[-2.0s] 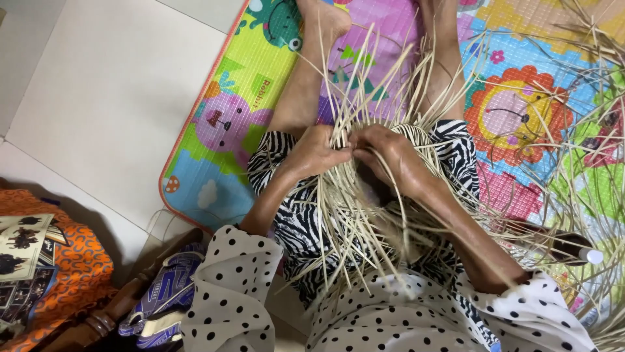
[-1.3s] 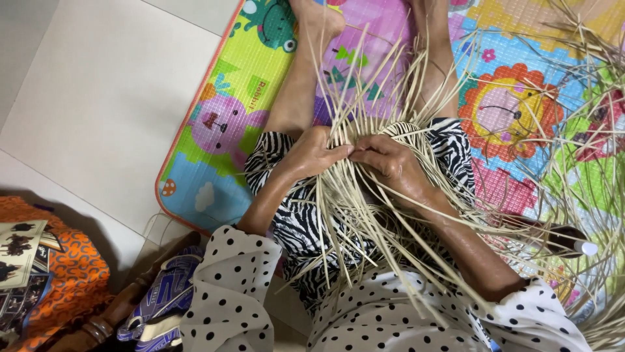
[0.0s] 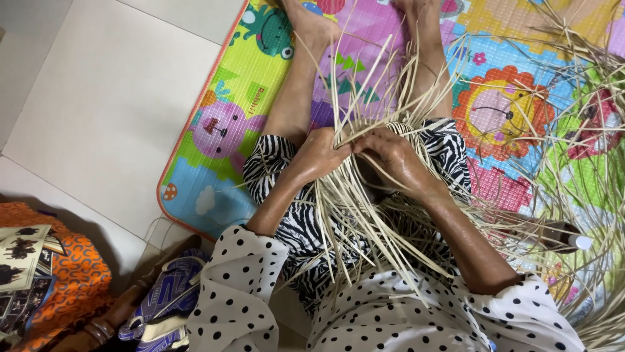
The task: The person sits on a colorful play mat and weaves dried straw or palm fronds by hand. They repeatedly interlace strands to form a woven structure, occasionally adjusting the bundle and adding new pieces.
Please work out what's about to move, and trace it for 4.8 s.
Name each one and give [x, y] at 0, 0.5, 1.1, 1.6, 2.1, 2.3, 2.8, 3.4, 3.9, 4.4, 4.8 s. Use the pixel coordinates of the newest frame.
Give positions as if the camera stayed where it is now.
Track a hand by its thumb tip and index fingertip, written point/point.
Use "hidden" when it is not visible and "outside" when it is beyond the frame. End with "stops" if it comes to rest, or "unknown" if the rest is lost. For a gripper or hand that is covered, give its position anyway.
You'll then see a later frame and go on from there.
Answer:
partly woven straw basket: [373, 171] [375, 167] [377, 166] [383, 164] [386, 157] [387, 158] [386, 161] [383, 164] [373, 159] [372, 157] [366, 158]
left hand: [358, 152]/[337, 163] [360, 147]/[334, 163] [361, 143]/[333, 159] [367, 138]/[339, 157] [363, 135]/[338, 142] [366, 135]/[337, 142] [363, 139]/[349, 151] [359, 141]/[331, 157] [333, 143]/[334, 140] [328, 144]/[330, 145] [325, 142]/[328, 139]
right hand: [360, 161]/[355, 156] [371, 145]/[375, 137] [356, 167]/[359, 168] [399, 195]/[400, 203] [518, 224]/[522, 249] [544, 240]/[541, 263] [575, 209]/[570, 227] [484, 166]/[489, 147] [366, 176]/[350, 159] [368, 166]/[374, 150] [345, 159]/[340, 136]

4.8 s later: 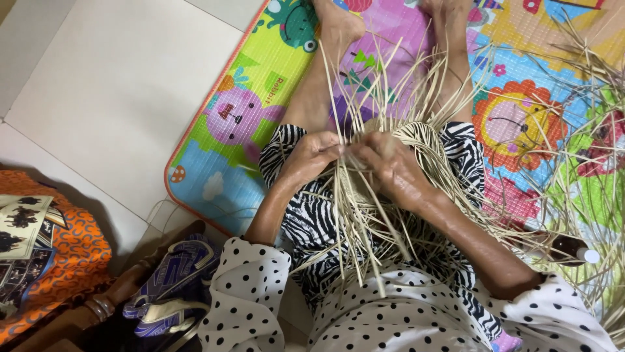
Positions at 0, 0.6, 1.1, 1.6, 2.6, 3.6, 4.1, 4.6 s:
left hand: [344, 149]/[346, 146] [339, 152]/[342, 143] [342, 151]/[343, 143] [347, 145]/[346, 148] [352, 142]/[345, 152] [352, 142]/[352, 143] [356, 150]/[353, 144] [361, 146]/[342, 163]
right hand: [361, 167]/[360, 144] [345, 160]/[348, 150] [339, 136]/[350, 137] [348, 169]/[348, 162] [351, 167]/[351, 162] [357, 167]/[356, 162] [350, 121]/[357, 117] [367, 165]/[365, 161]

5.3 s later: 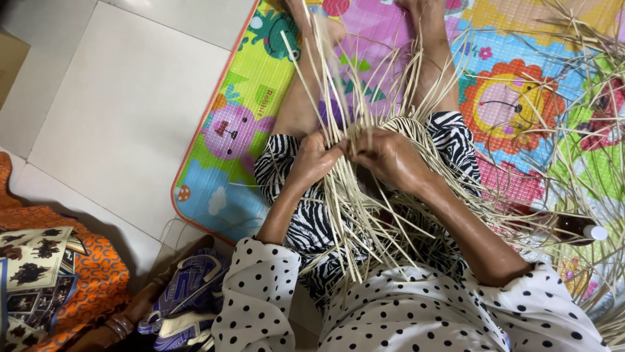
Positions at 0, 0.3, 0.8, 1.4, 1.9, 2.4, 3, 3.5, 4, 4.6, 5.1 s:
partly woven straw basket: [377, 166] [378, 165] [379, 164] [375, 163] [376, 156] [382, 147] [377, 144] stops
long single straw strand: hidden hidden hidden hidden hidden [530, 94] [510, 73] [394, 110] [249, 165] [363, 131] [372, 101]
left hand: [346, 141]/[327, 162] [354, 139]/[340, 159] [362, 142]/[330, 163] [349, 119]/[350, 137] [355, 138]/[346, 147] [337, 128]/[321, 116] [328, 124]/[325, 115] [397, 118]/[387, 115] [97, 253]/[73, 220] [348, 142]/[353, 120] [313, 115]/[314, 119]
right hand: [352, 163]/[353, 159] [346, 125]/[343, 121] [352, 187]/[350, 181] [327, 212]/[334, 208] [339, 210]/[343, 207] [532, 101]/[531, 95] [502, 79]/[498, 78] [396, 114]/[390, 108] [459, 82]/[450, 86] [375, 133]/[371, 147] [496, 84]/[476, 98]

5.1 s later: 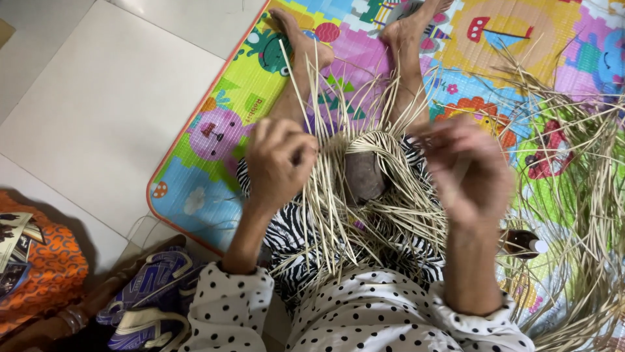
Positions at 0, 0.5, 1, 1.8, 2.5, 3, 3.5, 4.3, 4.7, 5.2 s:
long single straw strand: [366, 142] [388, 154] [348, 173] [341, 171] [327, 166] [321, 157] [330, 154] [347, 160] [336, 160] [330, 160]
left hand: [308, 148]/[309, 151] [195, 158]/[190, 162] [262, 142]/[267, 137] [336, 170]/[333, 168] [267, 140]/[269, 134] [295, 166]/[296, 164] [303, 162]/[307, 160] [322, 165]/[327, 165] [319, 159]/[323, 155] [305, 166]/[307, 162]

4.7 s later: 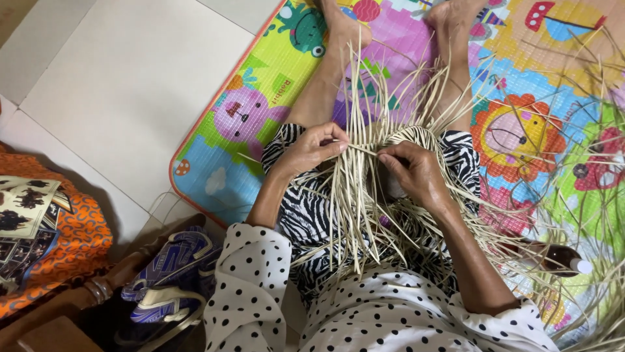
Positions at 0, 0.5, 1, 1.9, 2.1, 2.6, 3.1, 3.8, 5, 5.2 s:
long single straw strand: [363, 150] [357, 149] [314, 154] [353, 149] [360, 150] [412, 139] [378, 149] hidden hidden hidden
left hand: [346, 147]/[350, 143] [329, 153]/[332, 149] [243, 168]/[242, 164] [336, 157]/[337, 148] [352, 152]/[346, 145] [347, 149]/[349, 151] [353, 151]/[355, 152] [349, 149]/[351, 150] stops
right hand: [381, 157]/[378, 153] [382, 153]/[383, 148] [377, 148]/[377, 143] [368, 152]/[374, 152] [370, 151]/[376, 152] [479, 128]/[484, 125] [370, 193]/[370, 186] [356, 183]/[357, 182] [366, 170]/[356, 157] [360, 173]/[357, 161]

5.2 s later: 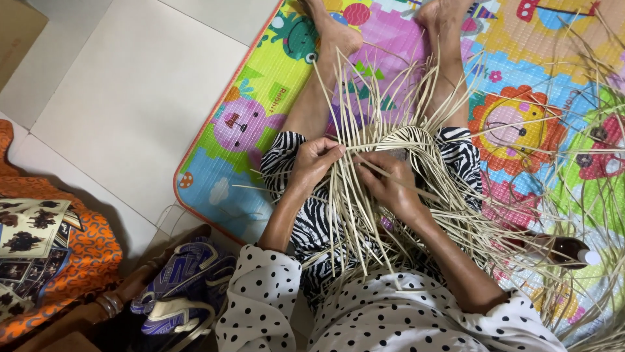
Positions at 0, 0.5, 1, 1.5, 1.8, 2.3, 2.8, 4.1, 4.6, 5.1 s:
left hand: [347, 148]/[347, 148] [342, 154]/[344, 151] [339, 149]/[343, 145] [340, 152]/[341, 148] [336, 148]/[341, 147] [346, 150]/[343, 152] [343, 143]/[340, 151] [349, 143]/[334, 159] [352, 142]/[334, 152] [352, 143]/[334, 151]
right hand: [357, 172]/[354, 160] [340, 148]/[340, 139] [345, 168]/[342, 159] [341, 141]/[347, 131] [346, 164]/[346, 163] [345, 139]/[349, 133] [349, 158]/[350, 155] [374, 208]/[379, 202] [421, 266]/[422, 280] [473, 279]/[472, 296]

